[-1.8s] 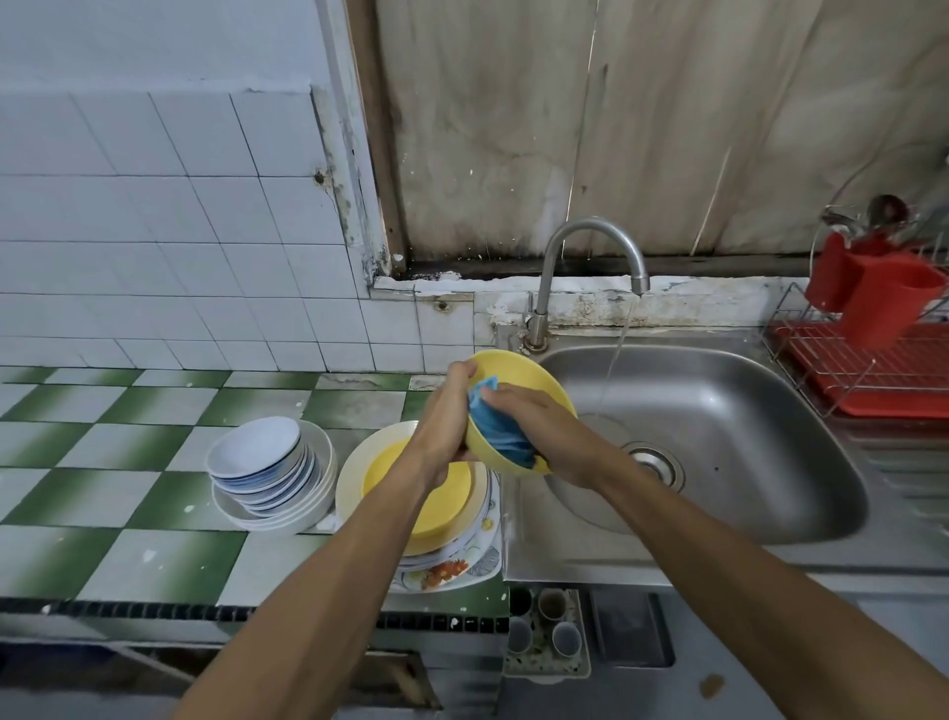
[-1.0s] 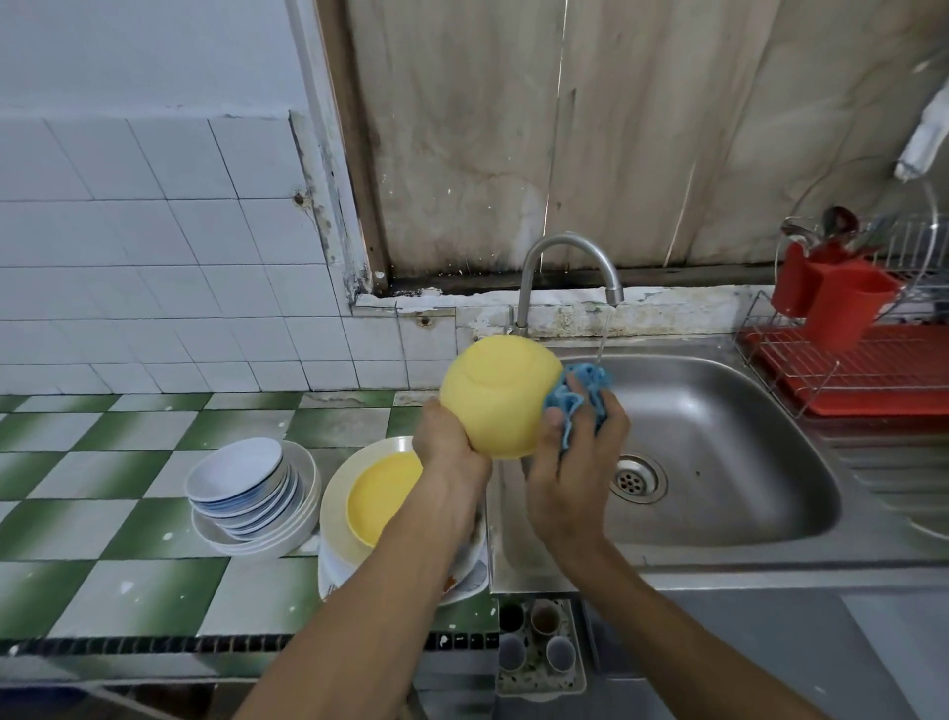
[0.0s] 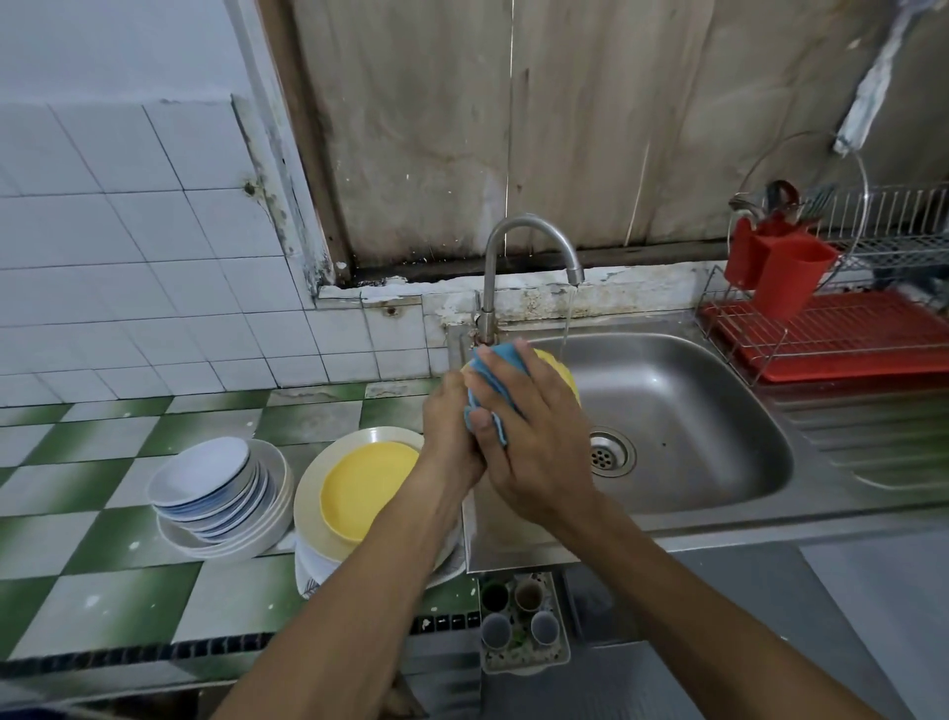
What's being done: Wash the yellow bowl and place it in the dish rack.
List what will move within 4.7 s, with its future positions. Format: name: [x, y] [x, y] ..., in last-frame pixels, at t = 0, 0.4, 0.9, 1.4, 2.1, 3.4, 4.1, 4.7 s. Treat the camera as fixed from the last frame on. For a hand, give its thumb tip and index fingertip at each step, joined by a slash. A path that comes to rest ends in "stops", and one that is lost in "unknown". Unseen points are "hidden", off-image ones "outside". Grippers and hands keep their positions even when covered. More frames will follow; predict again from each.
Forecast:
yellow plastic bowl: [546, 383] [502, 432] [530, 410] [531, 414] [559, 390] outside outside outside
blue cloth: [492, 383] [540, 366] [510, 385] [509, 392] [628, 387] outside outside outside
left hand: [463, 377]/[490, 386] [475, 328]/[472, 384] [486, 359]/[505, 364] [485, 346]/[513, 370] [543, 360]/[537, 360] outside outside outside
right hand: [482, 401]/[474, 368] [517, 314]/[540, 375] [505, 359]/[520, 334] [507, 384]/[518, 361] [606, 321]/[588, 344] outside outside outside

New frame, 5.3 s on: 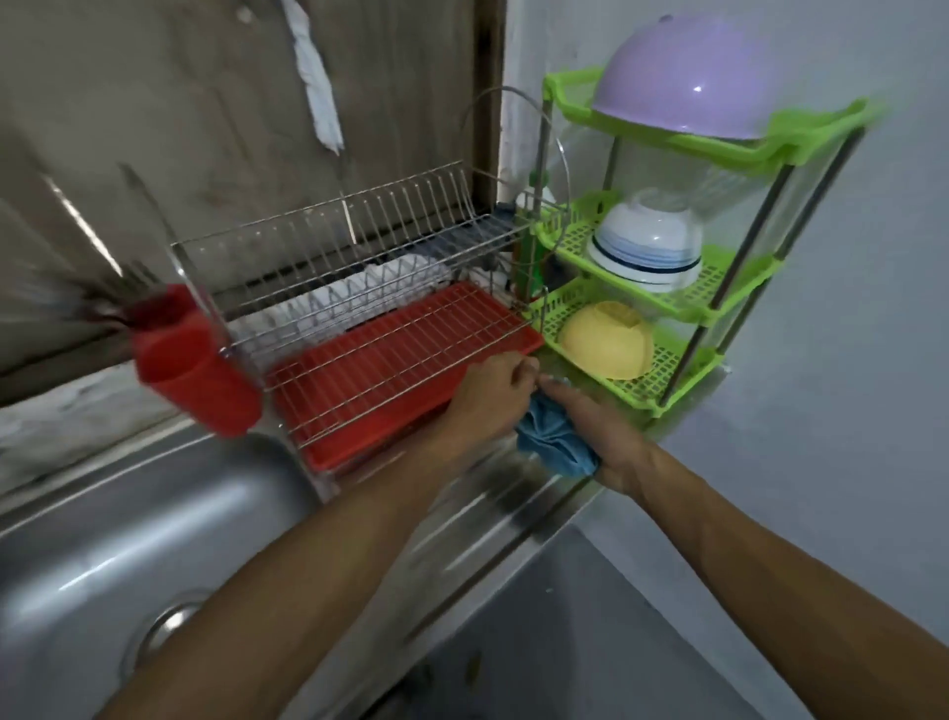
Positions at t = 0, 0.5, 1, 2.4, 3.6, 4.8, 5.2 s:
blue cloth: [555, 435] [206, 694] outside outside outside outside hidden
left hand: [528, 362]/[533, 376] [107, 642]/[151, 647] outside unknown
right hand: [536, 379]/[520, 401] [153, 638]/[147, 674] outside outside unknown

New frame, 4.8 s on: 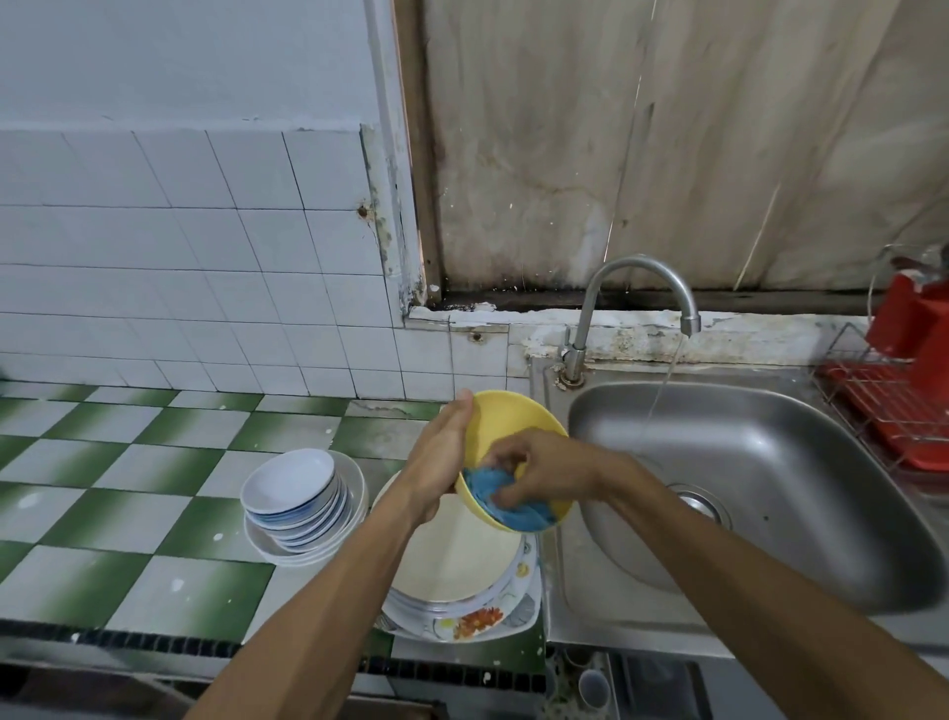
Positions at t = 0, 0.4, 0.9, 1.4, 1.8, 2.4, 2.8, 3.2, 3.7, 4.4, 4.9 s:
yellow plastic bowl: [515, 450] [517, 441] [509, 439] [488, 385] [531, 474] [495, 407] [519, 454] [520, 430] [548, 464] [563, 459] [729, 466]
blue cloth: [509, 497] [491, 475] [577, 466] [532, 432] [531, 402] [494, 408] [556, 380] [547, 447] [558, 502] [571, 475] [797, 500]
left hand: [472, 384]/[484, 404] [467, 381]/[491, 408] [456, 409]/[483, 423] [414, 390]/[450, 392] [505, 375]/[525, 420] [446, 411]/[474, 417] [470, 354]/[490, 402] [498, 402]/[530, 441] [509, 395]/[525, 417] [513, 384]/[552, 443] [729, 452]/[667, 406]
right hand: [495, 505]/[493, 487] [462, 419]/[472, 467] [549, 368]/[525, 398] [532, 429]/[529, 410] [501, 339]/[496, 372] [478, 433]/[489, 382] [547, 348]/[535, 392] [523, 417]/[560, 449] [567, 502]/[558, 477] [531, 508]/[528, 476] [797, 431]/[758, 451]

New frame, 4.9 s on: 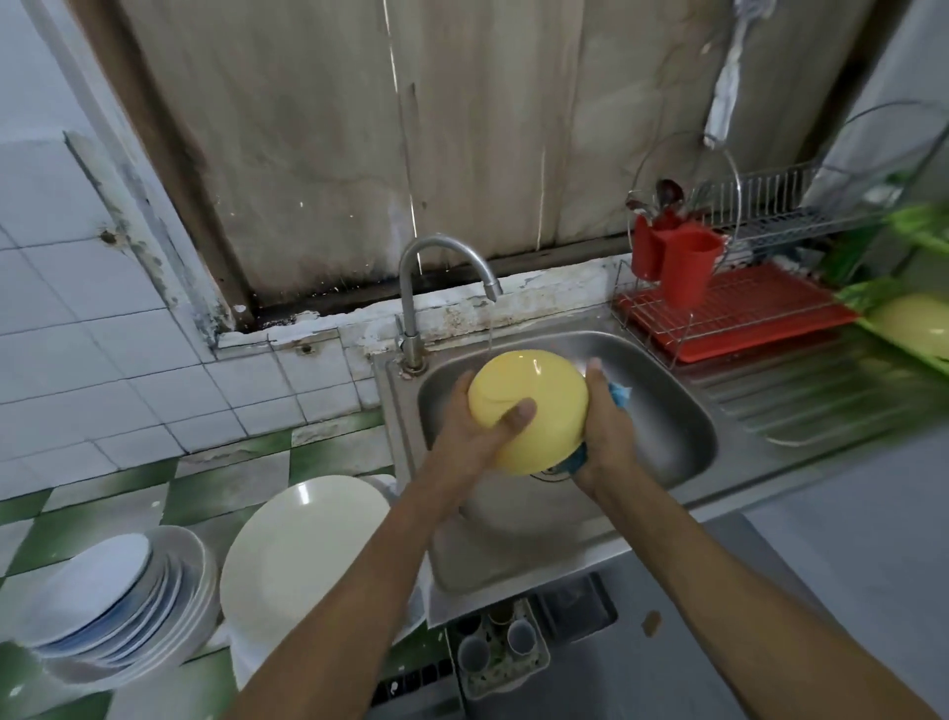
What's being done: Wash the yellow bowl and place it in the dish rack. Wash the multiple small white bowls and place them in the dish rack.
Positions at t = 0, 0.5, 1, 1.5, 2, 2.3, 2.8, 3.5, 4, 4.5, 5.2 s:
yellow plastic bowl: [528, 410] [788, 368] outside outside outside outside outside outside hidden hidden hidden
blue cloth: [605, 419] [811, 438] outside outside outside outside outside [738, 411] [457, 498] [257, 560] [263, 549]
small white bowl with blue stripes: [83, 591] [83, 591] [83, 591] [83, 591] [83, 591] [83, 591] [83, 591] [83, 591] [83, 591] [120, 569] [103, 552]
left hand: [536, 396]/[491, 369] [795, 406]/[710, 326] outside/[869, 290] outside outside outside outside [724, 342]/[718, 363] [378, 473]/[379, 479] [68, 577]/outside [28, 580]/[25, 591]
right hand: [592, 361]/[571, 387] [821, 374]/[791, 406] outside outside outside outside/[943, 357] outside [725, 353]/[698, 385] [437, 448]/[434, 478] [228, 518]/[236, 544] [239, 505]/[245, 530]

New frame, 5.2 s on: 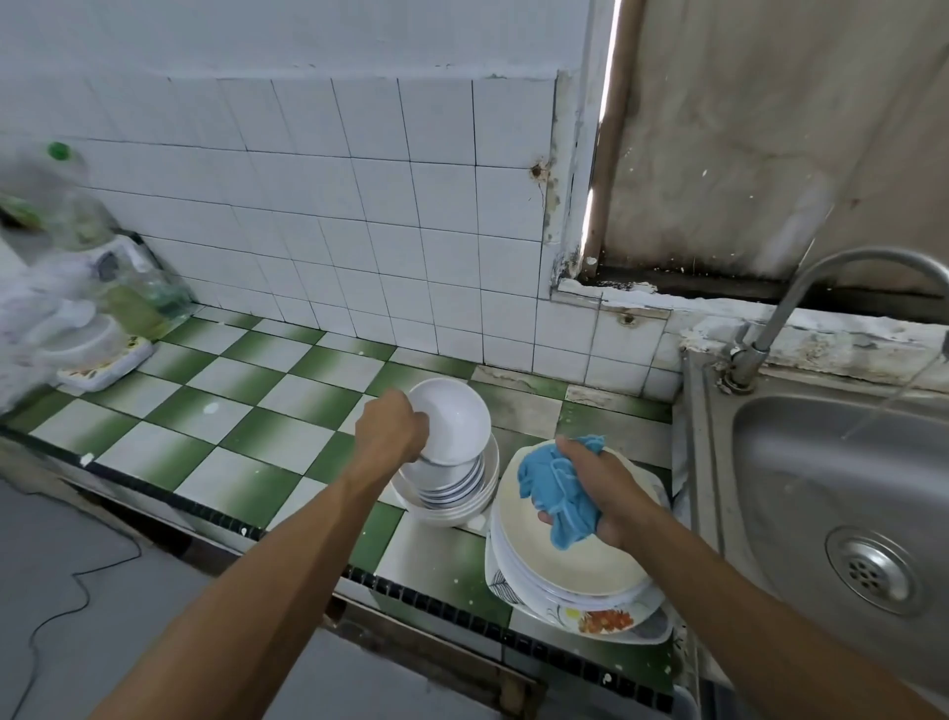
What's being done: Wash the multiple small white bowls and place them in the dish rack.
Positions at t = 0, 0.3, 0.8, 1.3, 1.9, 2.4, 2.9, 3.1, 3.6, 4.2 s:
blue cloth: [559, 490] [604, 484] [646, 502] [582, 445] [687, 428] [641, 400] [624, 406] [692, 384] [629, 421] [640, 463]
small white bowl with blue stripes: [446, 422] [516, 437] [561, 457] [601, 454] [617, 443] [651, 464] [645, 472] [662, 455] [644, 463] [650, 471]
left hand: [409, 417]/[403, 423] [473, 412]/[470, 426] [560, 439]/[526, 437] [581, 415]/[583, 440] [584, 407]/[606, 415] [604, 393]/[623, 405] [627, 388]/[656, 396] [619, 362]/[638, 400] [615, 389]/[647, 414] [634, 413]/[665, 445]
right hand: [555, 442]/[548, 464] [600, 441]/[588, 461] [645, 461]/[633, 476] [565, 511]/[581, 416] [661, 383]/[651, 419] [665, 387]/[638, 370] [623, 390]/[612, 360] [672, 348]/[667, 392] [626, 392]/[614, 389] [618, 521]/[617, 468]

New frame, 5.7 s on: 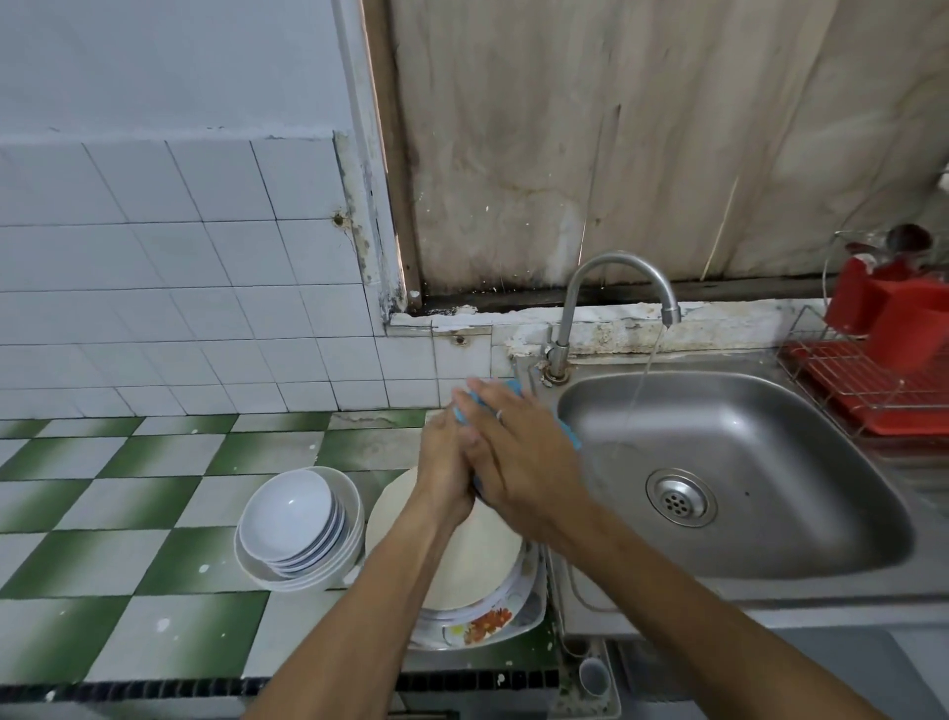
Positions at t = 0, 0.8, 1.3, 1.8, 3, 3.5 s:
blue cloth: [507, 416] [768, 449] outside outside outside outside
small white bowl with blue stripes: hidden [797, 432] outside outside [921, 361] [945, 350]
left hand: [471, 407]/[499, 403] [755, 390]/[795, 416] outside outside outside/[880, 350] outside
right hand: [469, 424]/[459, 394] [780, 394]/[755, 400] outside outside outside outside

